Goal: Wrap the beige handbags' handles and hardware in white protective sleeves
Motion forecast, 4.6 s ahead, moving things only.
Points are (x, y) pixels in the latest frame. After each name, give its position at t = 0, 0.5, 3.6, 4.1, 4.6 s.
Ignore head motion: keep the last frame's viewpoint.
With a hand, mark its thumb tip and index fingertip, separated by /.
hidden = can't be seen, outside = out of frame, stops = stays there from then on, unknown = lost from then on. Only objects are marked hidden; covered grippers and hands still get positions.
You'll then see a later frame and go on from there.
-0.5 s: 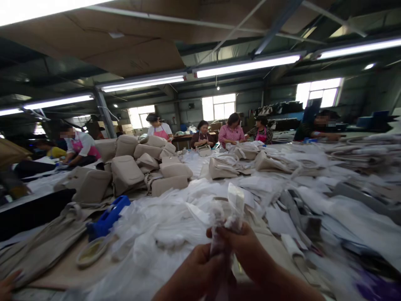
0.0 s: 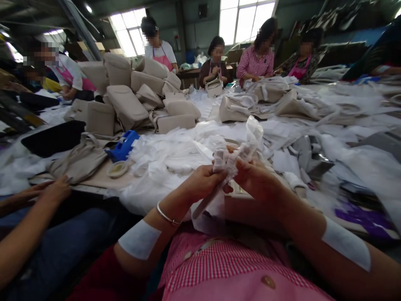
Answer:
long translucent white sleeve: (226, 171) (225, 178) (237, 154) (239, 155) (234, 163)
left hand: (230, 172)/(232, 185) (224, 182)/(219, 196) (241, 176)/(233, 182) (239, 178)/(231, 191) (240, 169)/(238, 184)
right hand: (231, 164)/(223, 166) (223, 168)/(216, 170) (234, 139)/(233, 141) (234, 142)/(228, 148) (228, 150)/(226, 154)

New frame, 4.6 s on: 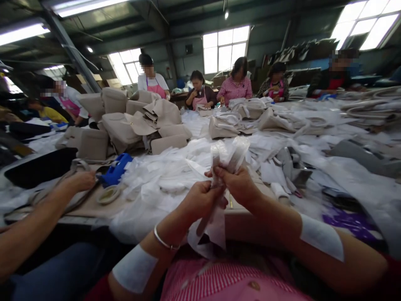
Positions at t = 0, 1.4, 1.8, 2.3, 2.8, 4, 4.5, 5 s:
long translucent white sleeve: (219, 180) (212, 182) (212, 186) (213, 185) (212, 184) (206, 184) (215, 184) (219, 184)
left hand: (226, 184)/(225, 198) (210, 194)/(212, 193) (218, 203)/(213, 206) (216, 205)/(212, 211) (220, 193)/(219, 197) (213, 166)/(211, 171) (217, 167)/(215, 171) (219, 166)/(219, 169)
right hand: (211, 169)/(211, 172) (221, 156)/(219, 155) (214, 161)/(212, 162) (209, 172)/(210, 169) (206, 179)/(205, 177) (211, 189)/(213, 198) (215, 178)/(218, 190) (216, 176)/(219, 193)

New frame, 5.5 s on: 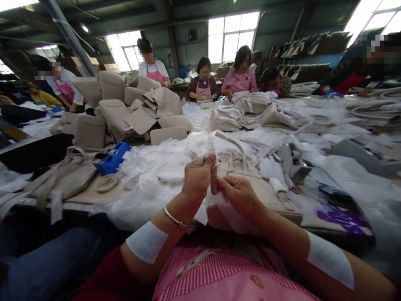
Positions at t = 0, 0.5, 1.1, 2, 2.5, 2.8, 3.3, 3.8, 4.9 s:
long translucent white sleeve: (216, 176) (214, 170) (218, 165) (223, 177) (222, 171) (221, 170) (224, 170) (221, 173) (223, 164)
left hand: (216, 155)/(216, 159) (214, 154)/(213, 158) (222, 158)/(221, 169) (234, 192)/(231, 211) (226, 182)/(226, 197) (227, 177)/(229, 193) (226, 179)/(226, 198) (223, 178)/(223, 194) (214, 168)/(214, 176)
right hand: (217, 178)/(218, 195) (216, 178)/(217, 192) (219, 167)/(220, 179) (228, 149)/(223, 152) (226, 149)/(223, 155) (223, 157)/(218, 163) (228, 155)/(222, 163) (226, 156)/(222, 161) (230, 155)/(230, 157)

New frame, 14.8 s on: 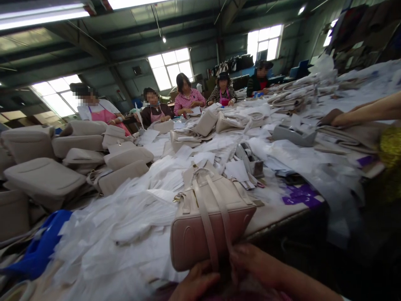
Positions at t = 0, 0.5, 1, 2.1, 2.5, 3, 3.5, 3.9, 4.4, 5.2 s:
beige handbag: (212, 219) (211, 221) (215, 228) (218, 230) (211, 232) (210, 228) (211, 225) (210, 223) (210, 232) (210, 234)
small white wrapping sheet: (237, 173) (237, 173) (237, 173) (237, 173) (237, 173) (237, 173) (233, 171) (234, 182) (237, 191) (235, 192)
right hand: (232, 255)/(234, 275) (250, 193)/(238, 193) (245, 212)/(238, 195) (240, 215)/(244, 221) (243, 210)/(242, 215) (232, 192)/(236, 203) (238, 182)/(234, 173) (244, 171)/(237, 169) (241, 191)/(235, 193) (236, 190)/(238, 191)

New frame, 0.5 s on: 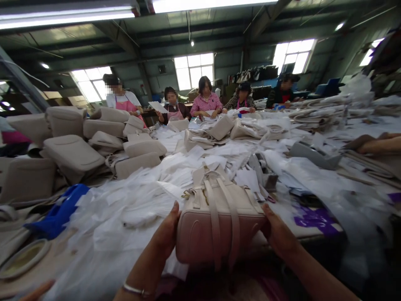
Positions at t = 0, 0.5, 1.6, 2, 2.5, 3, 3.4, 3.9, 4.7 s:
beige handbag: (219, 222) (222, 230) (225, 231) (219, 232) (219, 227) (220, 225) (221, 222) (219, 231) (219, 233)
small white wrapping sheet: (247, 180) (247, 180) (247, 180) (247, 180) (247, 180) (245, 178) (246, 189) (250, 198) (247, 198)
right hand: (264, 203)/(249, 201) (256, 220)/(250, 203) (251, 222)/(253, 229) (255, 218)/(252, 223) (246, 198)/(248, 210) (249, 190)/(247, 180) (260, 180)/(252, 176) (256, 198)/(249, 199) (252, 196)/(252, 198)

